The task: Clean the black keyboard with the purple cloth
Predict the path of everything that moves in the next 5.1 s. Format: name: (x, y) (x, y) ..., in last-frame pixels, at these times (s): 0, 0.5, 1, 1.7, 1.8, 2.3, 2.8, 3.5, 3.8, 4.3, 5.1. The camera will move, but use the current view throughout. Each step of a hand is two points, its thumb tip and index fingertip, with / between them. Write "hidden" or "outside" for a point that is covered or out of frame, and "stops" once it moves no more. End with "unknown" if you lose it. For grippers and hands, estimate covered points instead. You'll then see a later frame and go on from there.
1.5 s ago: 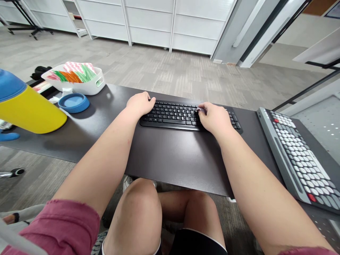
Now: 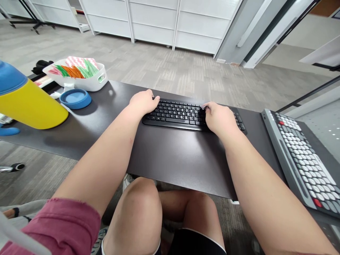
purple cloth: (205, 108) (203, 108) (229, 97) (202, 107) (202, 106) (203, 107) (202, 108) (202, 107) (201, 108) (199, 107) (205, 105)
right hand: (207, 108)/(203, 108) (204, 109)/(202, 110) (229, 98)/(225, 98) (205, 108)/(200, 106) (205, 108)/(200, 106) (205, 108)/(200, 107) (205, 109)/(200, 108) (206, 108)/(200, 109) (205, 109)/(199, 110) (203, 109)/(196, 109) (208, 105)/(205, 106)

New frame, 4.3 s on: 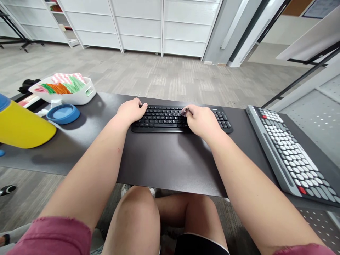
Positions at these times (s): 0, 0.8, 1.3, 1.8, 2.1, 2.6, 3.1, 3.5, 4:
right hand: (189, 112)/(183, 114) (193, 108)/(192, 109) (193, 110)/(190, 109) (188, 112)/(184, 111) (187, 113)/(183, 112) stops

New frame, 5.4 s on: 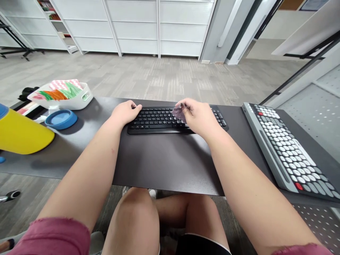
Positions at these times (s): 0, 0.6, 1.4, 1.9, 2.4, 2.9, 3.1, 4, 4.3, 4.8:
purple cloth: (179, 113) (183, 109) (172, 119) (172, 125) (201, 101) (184, 109) (174, 114) (163, 128) (183, 108) (177, 110)
right hand: (183, 107)/(177, 108) (186, 110)/(182, 108) (175, 119)/(167, 121) (174, 124)/(167, 130) (202, 100)/(198, 102) (187, 110)/(183, 110) (177, 114)/(171, 113) (164, 125)/(159, 129) (184, 101)/(179, 100) (180, 112)/(176, 109)

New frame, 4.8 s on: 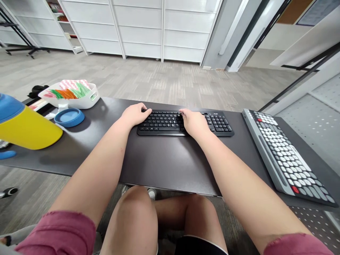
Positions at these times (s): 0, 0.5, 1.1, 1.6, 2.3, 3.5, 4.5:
purple cloth: (181, 113) (165, 128) (190, 108) (187, 112) (169, 124) (178, 114) (208, 163)
left hand: (151, 110)/(147, 112) (151, 110)/(147, 112) (151, 110)/(147, 113) (151, 110)/(147, 113) (151, 109)/(146, 113) (139, 98)/(144, 113) (152, 105)/(150, 105)
right hand: (184, 114)/(180, 112) (167, 127)/(158, 128) (192, 104)/(188, 101) (188, 113)/(186, 112) (171, 124)/(163, 123) (180, 114)/(180, 115) (215, 152)/(207, 153)

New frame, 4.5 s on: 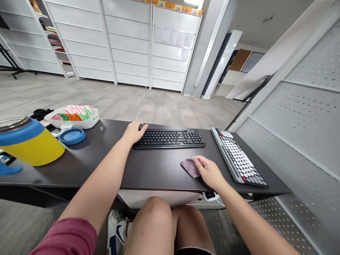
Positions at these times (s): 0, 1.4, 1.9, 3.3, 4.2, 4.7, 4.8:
black keyboard: (169, 138) (177, 148) (169, 136) hidden (171, 177) (178, 176) (178, 176)
purple cloth: (190, 167) (193, 162) (195, 161) (198, 162) (206, 155) (204, 154) (203, 155)
left hand: (147, 126)/(144, 126) (168, 166)/(164, 135) (163, 138)/(158, 137) unknown
right hand: (194, 158)/(189, 160) (199, 154)/(193, 156) (201, 154)/(195, 154) (204, 154)/(198, 155) (214, 152)/(208, 150) (212, 152)/(206, 151) (207, 154)/(202, 152)

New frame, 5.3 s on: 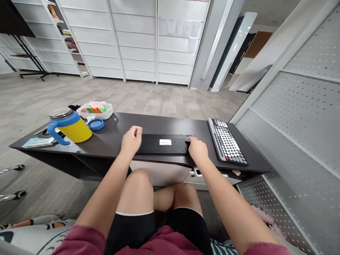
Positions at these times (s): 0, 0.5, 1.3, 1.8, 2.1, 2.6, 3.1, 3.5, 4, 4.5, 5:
purple cloth: (191, 138) (148, 139) (165, 139) (166, 137) (168, 137) (163, 139) (163, 138) (167, 136) (165, 137) (161, 140) (172, 135)
left hand: (143, 131)/(145, 132) (134, 135)/(136, 136) (148, 144)/(146, 135) unknown
right hand: (193, 144)/(190, 141) (148, 145)/(145, 143) (170, 141)/(165, 139) (168, 136)/(166, 138) (169, 135)/(167, 137) (167, 136)/(165, 139) (167, 136)/(165, 138) (167, 136)/(166, 139) (167, 136)/(166, 139) (165, 138)/(163, 140) (173, 135)/(173, 135)

